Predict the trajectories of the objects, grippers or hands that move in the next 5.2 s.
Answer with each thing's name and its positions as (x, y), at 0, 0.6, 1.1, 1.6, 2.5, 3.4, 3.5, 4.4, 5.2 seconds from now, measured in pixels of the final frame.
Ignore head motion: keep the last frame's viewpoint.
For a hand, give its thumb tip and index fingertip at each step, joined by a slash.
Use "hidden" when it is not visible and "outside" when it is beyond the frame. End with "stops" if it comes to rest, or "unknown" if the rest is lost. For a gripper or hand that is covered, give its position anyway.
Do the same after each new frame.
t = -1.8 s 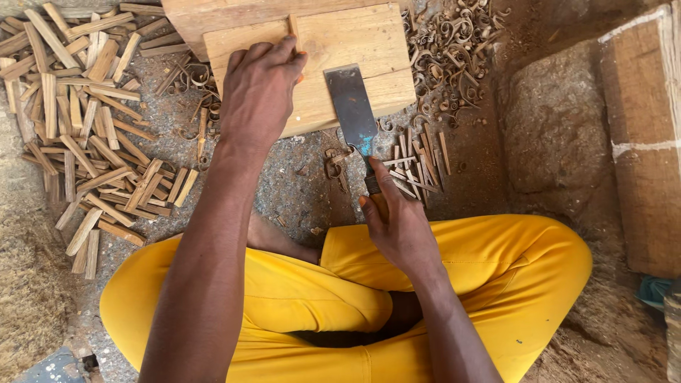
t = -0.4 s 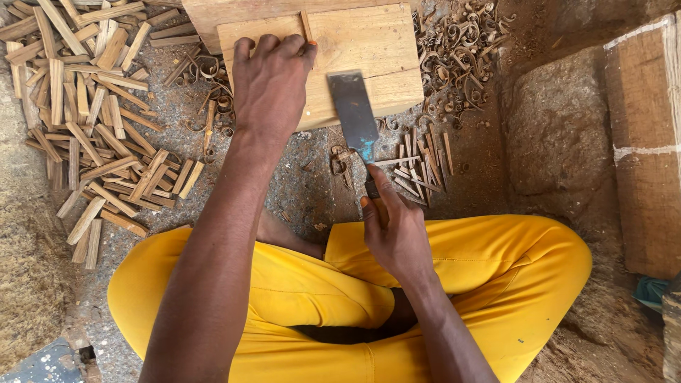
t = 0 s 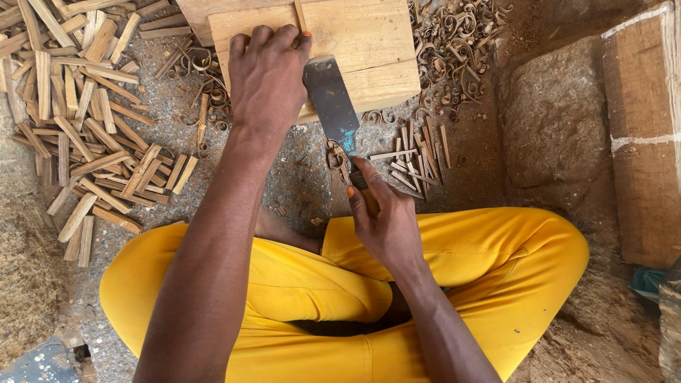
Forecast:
wide flat chisel with blue-marked blade: (343, 128) (339, 126) (333, 128) (309, 51) (366, 111) (357, 129) (355, 130) (338, 128) (337, 128)
left hand: (287, 68)/(302, 41) (288, 68)/(303, 41) (287, 80)/(296, 30) (326, 93)/(327, 74) (294, 65)/(304, 45) (297, 65)/(305, 46) (289, 68)/(305, 46) (297, 69)/(303, 46) (296, 76)/(302, 36)
right hand: (352, 191)/(358, 158) (347, 188)/(351, 153) (343, 184)/(343, 149) (326, 146)/(328, 147) (366, 180)/(378, 141) (364, 195)/(373, 162) (361, 197)/(369, 163) (348, 197)/(355, 162) (345, 191)/(349, 157)

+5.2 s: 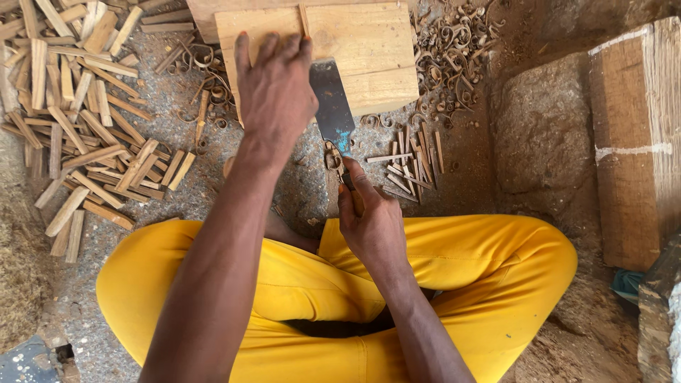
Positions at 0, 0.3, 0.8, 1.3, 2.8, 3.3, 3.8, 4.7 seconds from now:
wide flat chisel with blue-marked blade: (337, 128) (333, 98) (318, 50) (375, 118) (333, 113) (308, 51) (360, 99) (356, 130)
left hand: (297, 76)/(304, 37) (330, 123)/(326, 113) (318, 91)/(321, 66) (279, 69)/(303, 41) (286, 80)/(301, 40) (316, 80)/(309, 57) (292, 70)/(305, 48) (299, 69)/(310, 47)
right hand: (343, 189)/(348, 156) (346, 187)/(348, 152) (327, 138)/(325, 124) (378, 176)/(385, 152) (339, 176)/(341, 147) (324, 143)/(322, 127) (361, 157)/(371, 132) (359, 191)/(367, 160)

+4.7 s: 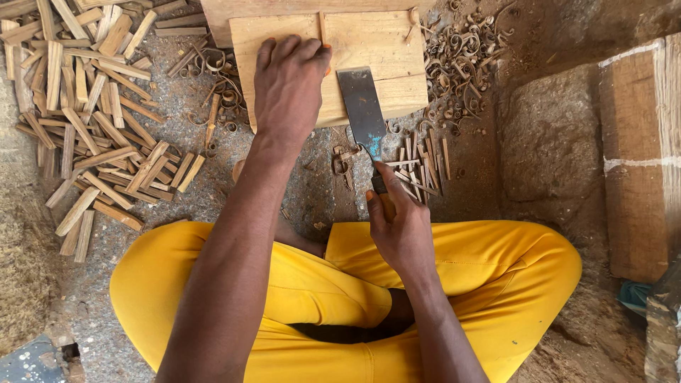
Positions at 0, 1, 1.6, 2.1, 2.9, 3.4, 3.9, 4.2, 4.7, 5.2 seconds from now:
wide flat chisel with blue-marked blade: (369, 132) (353, 130) (352, 113) (342, 82) (384, 121) (387, 122) (387, 123) (376, 127) (359, 132) (352, 130)
left hand: (313, 72)/(325, 50) (313, 71)/(326, 51) (330, 113)/(336, 104) (326, 91)/(330, 62) (325, 73)/(332, 54) (325, 71)/(324, 51) (325, 75)/(317, 60) (322, 75)/(313, 70) (309, 75)/(318, 61) (316, 76)/(316, 64)
right hand: (370, 192)/(379, 162) (360, 196)/(366, 162) (354, 189)/(358, 158) (335, 147)/(335, 123) (385, 182)/(396, 155) (386, 180)/(396, 153) (385, 182)/(394, 154) (378, 187)/(386, 158) (366, 194)/(373, 164) (361, 195)/(369, 162)

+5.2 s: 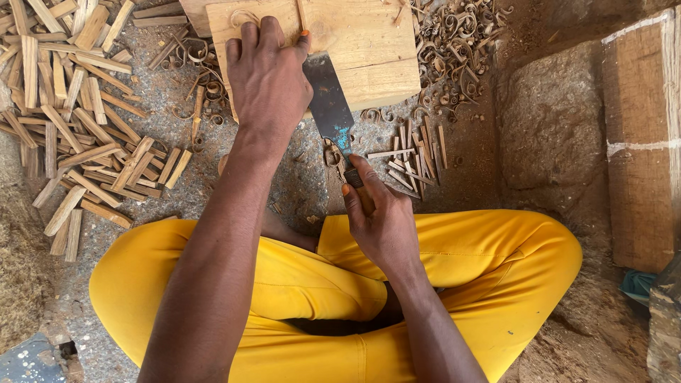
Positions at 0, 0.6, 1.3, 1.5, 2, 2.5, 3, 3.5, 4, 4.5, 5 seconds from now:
wide flat chisel with blue-marked blade: (336, 121) (340, 121) (346, 119) (338, 102) (312, 70) (328, 73) (344, 123) (338, 119) (332, 102) (311, 67) (350, 104)
left hand: (299, 64)/(299, 51) (299, 67)/(301, 44) (292, 69)/(301, 32) (320, 102)/(320, 73) (320, 82)/(319, 63) (290, 49)/(302, 42) (278, 62)/(300, 34) (289, 58)/(299, 39) (287, 71)/(303, 32) (289, 80)/(307, 34) (289, 60)/(297, 30)
right hand: (347, 190)/(355, 154) (353, 183)/(359, 155) (362, 177)/(365, 151) (345, 178)/(346, 146) (329, 153)/(331, 128) (335, 133)/(343, 103) (354, 190)/(361, 160) (347, 187)/(354, 156) (339, 167)/(342, 139) (314, 131)/(318, 101) (356, 165)/(363, 138)

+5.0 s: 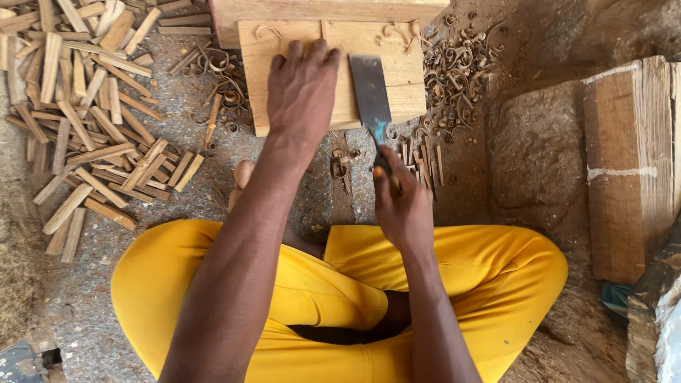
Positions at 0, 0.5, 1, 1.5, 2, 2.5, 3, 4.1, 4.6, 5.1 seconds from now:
wide flat chisel with blue-marked blade: (376, 116) (380, 127) (374, 133) (365, 130) (362, 130) (350, 115) (341, 97) (379, 128) stops
left hand: (319, 75)/(329, 50) (319, 76)/(325, 59) (327, 77)/(333, 62) (315, 77)/(332, 59) (320, 74)/(331, 62) (309, 83)/(329, 52) (306, 76)/(311, 44) (315, 77)/(326, 59) (327, 78)/(326, 57) (327, 72)/(334, 59)
right hand: (378, 170)/(384, 147) (377, 182)/(384, 155) (374, 189)/(382, 164) (370, 192)/(376, 166) (369, 192)/(374, 164) (357, 173)/(360, 147) (345, 154)/(348, 130) (377, 183)/(386, 161) (373, 182)/(382, 158) (372, 181)/(381, 156)

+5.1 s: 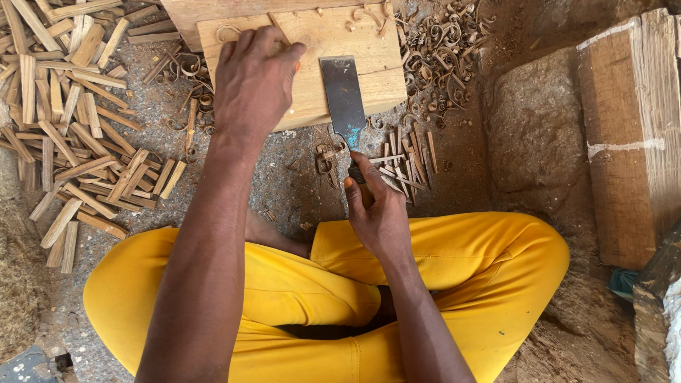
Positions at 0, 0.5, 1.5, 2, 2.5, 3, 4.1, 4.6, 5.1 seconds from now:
thin wooden stick: (281, 34) (280, 41) (362, 89) (389, 110) (400, 128) (399, 156) stops
left hand: (291, 67)/(298, 52) (269, 20)/(275, 7) (367, 83)/(365, 48) (395, 103)/(389, 79) (410, 113)/(405, 101) (267, 44)/(257, 29) (392, 144)/(395, 148) (401, 124)/(411, 114) (64, 102)/(64, 98)
right hand: (347, 181)/(356, 153) (346, 181)/(353, 152) (341, 182)/(351, 144) (342, 183)/(355, 144) (340, 184)/(347, 165) (338, 184)/(348, 144) (326, 209)/(342, 170) (334, 193)/(347, 156) (329, 197)/(349, 148)

